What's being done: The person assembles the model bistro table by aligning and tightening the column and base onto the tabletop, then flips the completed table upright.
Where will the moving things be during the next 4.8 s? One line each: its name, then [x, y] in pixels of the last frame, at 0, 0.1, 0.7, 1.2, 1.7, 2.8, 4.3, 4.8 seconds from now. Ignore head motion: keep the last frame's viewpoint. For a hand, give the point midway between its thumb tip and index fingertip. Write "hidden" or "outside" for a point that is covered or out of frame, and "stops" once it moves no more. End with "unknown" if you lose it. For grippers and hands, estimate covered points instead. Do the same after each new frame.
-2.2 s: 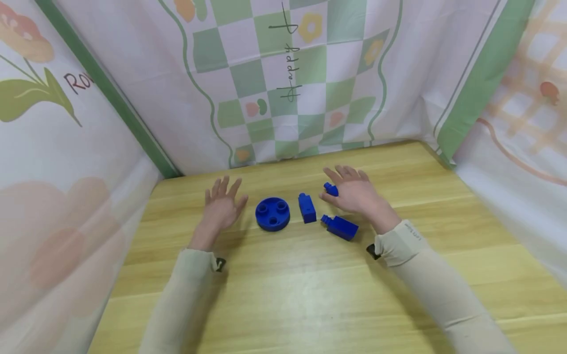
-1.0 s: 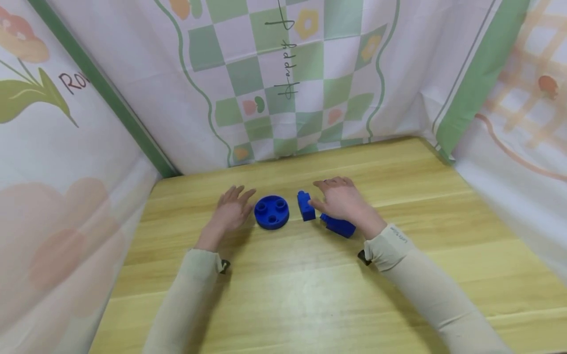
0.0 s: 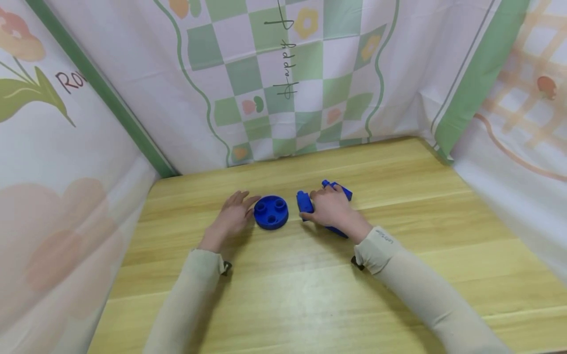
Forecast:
blue table leg with threaded tip: [305, 204] [305, 203] [304, 202] [303, 202] [304, 194] [300, 187] [283, 203] [279, 208]
right hand: [318, 207] [318, 208] [319, 210] [322, 207] [320, 195] [313, 183] [294, 198] [288, 204]

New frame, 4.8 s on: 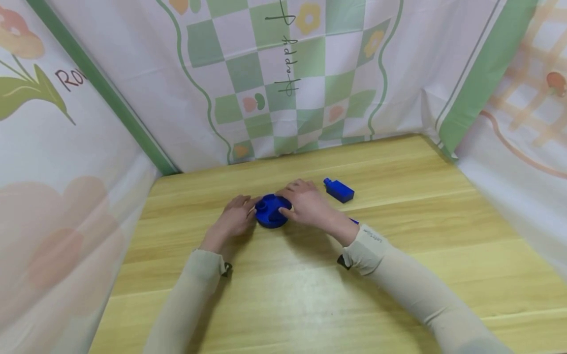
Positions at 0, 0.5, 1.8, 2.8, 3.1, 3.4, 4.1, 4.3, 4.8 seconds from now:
blue table leg with threaded tip: [280, 206] [274, 208] [273, 210] [272, 206] [271, 208] [273, 208] [274, 212] [273, 212] [268, 211]
right hand: [289, 203] [282, 206] [276, 210] [282, 204] [279, 206] [283, 206] [283, 214] [281, 214] [275, 211]

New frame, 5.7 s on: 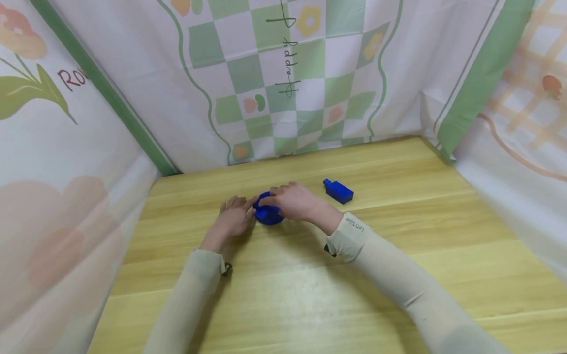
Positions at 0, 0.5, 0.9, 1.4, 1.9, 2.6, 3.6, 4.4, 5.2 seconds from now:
round blue tabletop with three sockets: [269, 209] [269, 209] [270, 208] [271, 207] [277, 206] [278, 206] [283, 204] stops
blue table leg with threaded tip: [341, 222] [341, 222] [341, 222] [341, 222] [341, 222] [341, 222] [339, 222] [336, 220] [328, 210]
right hand: [281, 208] [287, 205] [291, 205] [303, 203] [313, 203] [326, 204] [353, 228] [352, 219] [342, 206]

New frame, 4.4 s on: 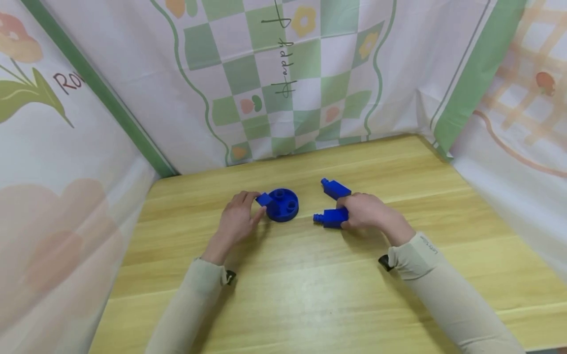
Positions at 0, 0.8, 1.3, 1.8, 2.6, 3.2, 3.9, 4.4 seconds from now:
blue table leg with threaded tip: [332, 218] [324, 208] [322, 201] [316, 195] [304, 193] [296, 195] [289, 194] [286, 194]
right hand: [351, 218] [340, 205] [334, 196] [327, 190] [315, 189] [307, 191] [295, 190] [295, 190]

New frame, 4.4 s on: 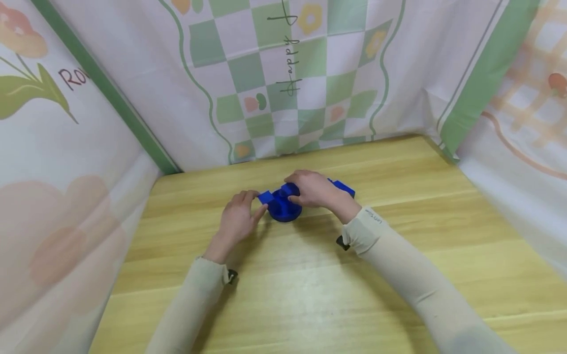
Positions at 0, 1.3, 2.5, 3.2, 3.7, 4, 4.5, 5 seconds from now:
right hand: [298, 190] [305, 197] [301, 195] [302, 192] [304, 194] [303, 195] [307, 198] [308, 197]

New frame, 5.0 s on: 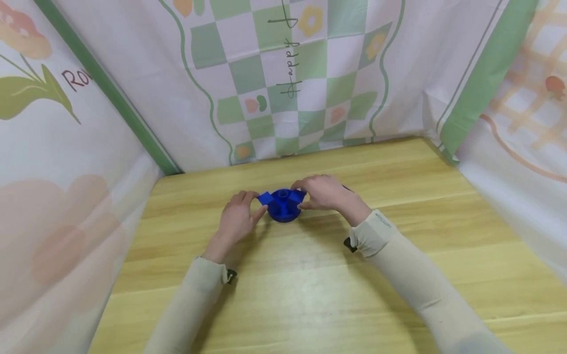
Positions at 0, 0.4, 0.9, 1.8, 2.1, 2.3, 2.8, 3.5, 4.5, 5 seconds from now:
blue table leg with threaded tip: [268, 201] [268, 200] [268, 199] [267, 190] [267, 192] [267, 192] [267, 192] [267, 189] [272, 183] [277, 180]
blue table leg with threaded tip: [296, 198] [296, 198] [294, 201] [285, 203] [284, 203] [284, 203] [284, 203] [283, 202] [278, 199] [276, 197]
left hand: [275, 200] [273, 199] [275, 199] [274, 189] [270, 194] [271, 198] [283, 204] [291, 203] [289, 199] [286, 198]
right hand: [307, 198] [315, 191] [318, 191] stops

